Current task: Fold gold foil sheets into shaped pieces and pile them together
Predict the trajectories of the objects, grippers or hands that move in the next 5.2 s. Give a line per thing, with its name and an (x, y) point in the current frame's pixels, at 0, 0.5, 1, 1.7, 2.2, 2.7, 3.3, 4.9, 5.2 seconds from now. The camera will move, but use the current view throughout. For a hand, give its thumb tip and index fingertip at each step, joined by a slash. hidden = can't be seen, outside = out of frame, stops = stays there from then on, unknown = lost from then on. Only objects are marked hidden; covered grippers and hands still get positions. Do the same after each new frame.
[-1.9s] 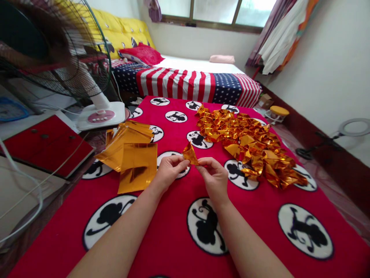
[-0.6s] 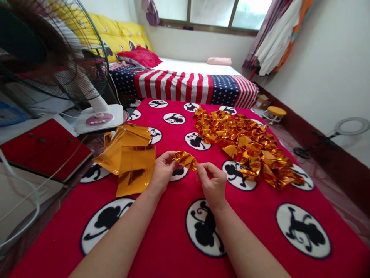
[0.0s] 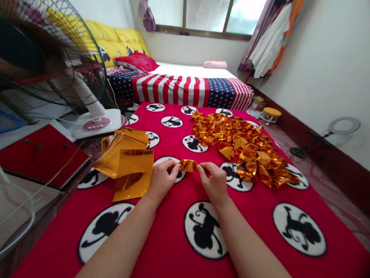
folded gold foil ingot: (187, 165) (197, 161) (231, 151) (228, 151) (219, 149) (214, 148) hidden hidden hidden
gold foil sheet with white back: (134, 175) (134, 175) (134, 175) (134, 175) (134, 175) (134, 175) (134, 175) (177, 151) (197, 169)
left hand: (180, 165)/(181, 169) (181, 165)/(181, 176) (182, 164)/(181, 174) (181, 165)/(181, 174) (181, 164)/(181, 173) (181, 165)/(180, 174) (184, 167)/(185, 170) (164, 148)/(160, 150) (175, 154)/(171, 154)
right hand: (200, 166)/(198, 169) (210, 162)/(207, 165) (232, 156)/(231, 154) (238, 156)/(232, 148) (228, 149)/(223, 145) (220, 147)/(216, 148) (192, 173)/(189, 170) (192, 171)/(207, 151) unknown

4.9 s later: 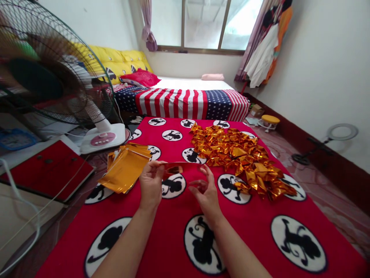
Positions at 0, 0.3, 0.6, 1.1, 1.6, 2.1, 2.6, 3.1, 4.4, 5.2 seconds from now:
gold foil sheet with white back: (176, 167) (195, 183) (194, 178) (189, 176) (189, 176) (188, 175) (188, 176) (187, 175) stops
left hand: (164, 165)/(160, 166) (175, 170)/(171, 169) (179, 174)/(173, 155) (185, 189)/(192, 179) (182, 177)/(183, 181) (182, 177)/(177, 172) (183, 173)/(183, 175) (183, 172)/(182, 174) (183, 171)/(180, 175) (181, 170)/(179, 175)

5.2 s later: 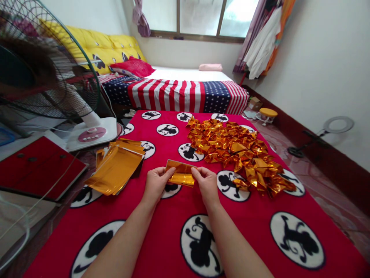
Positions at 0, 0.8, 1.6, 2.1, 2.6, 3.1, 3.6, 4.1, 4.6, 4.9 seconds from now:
gold foil sheet with white back: (180, 173) (181, 173) (183, 180) (183, 181) (181, 179) (184, 182) (184, 181) (183, 182) stops
left hand: (177, 169)/(175, 173) (175, 169)/(172, 177) (178, 177)/(171, 183) (177, 178)/(179, 179) (180, 187)/(178, 179) (177, 190)/(179, 179) (176, 180)/(176, 178) (176, 189)/(178, 179) (210, 201)/(210, 176) unknown
right hand: (192, 168)/(192, 175) (193, 168)/(192, 174) (195, 173)/(196, 178) (196, 176)/(191, 176) (181, 183)/(190, 176) (199, 188)/(196, 180) (148, 199)/(168, 171) (171, 200)/(187, 176) (186, 198)/(186, 178) (182, 200)/(184, 177)

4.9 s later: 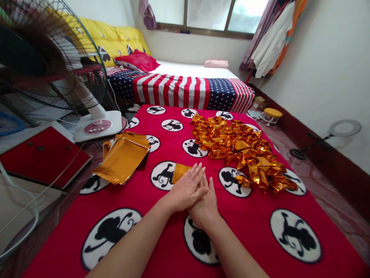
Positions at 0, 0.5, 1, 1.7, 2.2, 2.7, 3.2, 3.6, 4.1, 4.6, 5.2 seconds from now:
gold foil sheet with white back: (185, 175) (187, 176) (190, 177) (189, 176) (188, 175) (189, 164) (186, 159) (189, 160) (200, 155) (194, 158) (192, 160)
right hand: (185, 193)/(188, 172) (182, 190)/(195, 171) (159, 173)/(175, 155) (198, 175)/(209, 161) (195, 174)/(204, 158) (199, 164)/(202, 154) (196, 165)/(196, 170) (189, 169)/(191, 172) (203, 164)/(206, 172) (188, 168)/(190, 178) (206, 166)/(210, 176)

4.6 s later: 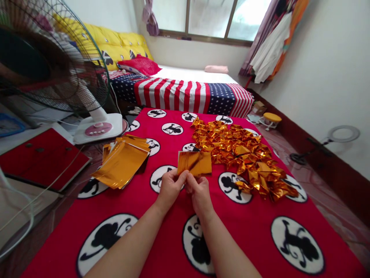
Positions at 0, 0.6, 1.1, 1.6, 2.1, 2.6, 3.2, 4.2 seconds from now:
gold foil sheet with white back: (194, 163) (192, 164) (190, 164) (192, 165) (189, 172) (188, 176) (188, 179) (193, 161)
left hand: (189, 172)/(184, 181) (185, 170)/(180, 182) (192, 175)/(188, 177) (174, 164)/(175, 161) (183, 170)/(182, 164) (182, 169)/(182, 169) (181, 169)/(182, 171) (178, 168)/(169, 151)
right hand: (188, 174)/(190, 183) (206, 171)/(210, 182) (195, 171)/(196, 176) (197, 173)/(198, 178) (198, 171)/(198, 168) (199, 171)/(197, 171) (201, 169)/(202, 166) (206, 169)/(206, 169)

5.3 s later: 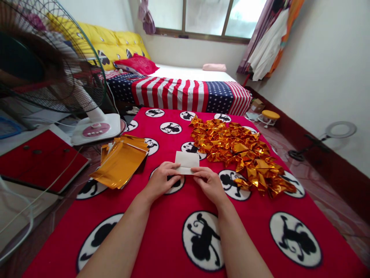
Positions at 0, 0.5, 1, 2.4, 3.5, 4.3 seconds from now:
gold foil sheet with white back: (187, 163) (186, 164) (187, 166) (187, 171) (184, 173) (183, 174)
left hand: (180, 178)/(183, 176) (179, 176)/(181, 177) (179, 171)/(178, 173) (179, 179)/(178, 182) (180, 170)/(177, 153) (175, 184)/(172, 185)
right hand: (196, 177)/(190, 177) (192, 184)/(190, 177) (194, 175)/(198, 180) (198, 180)/(199, 184) stops

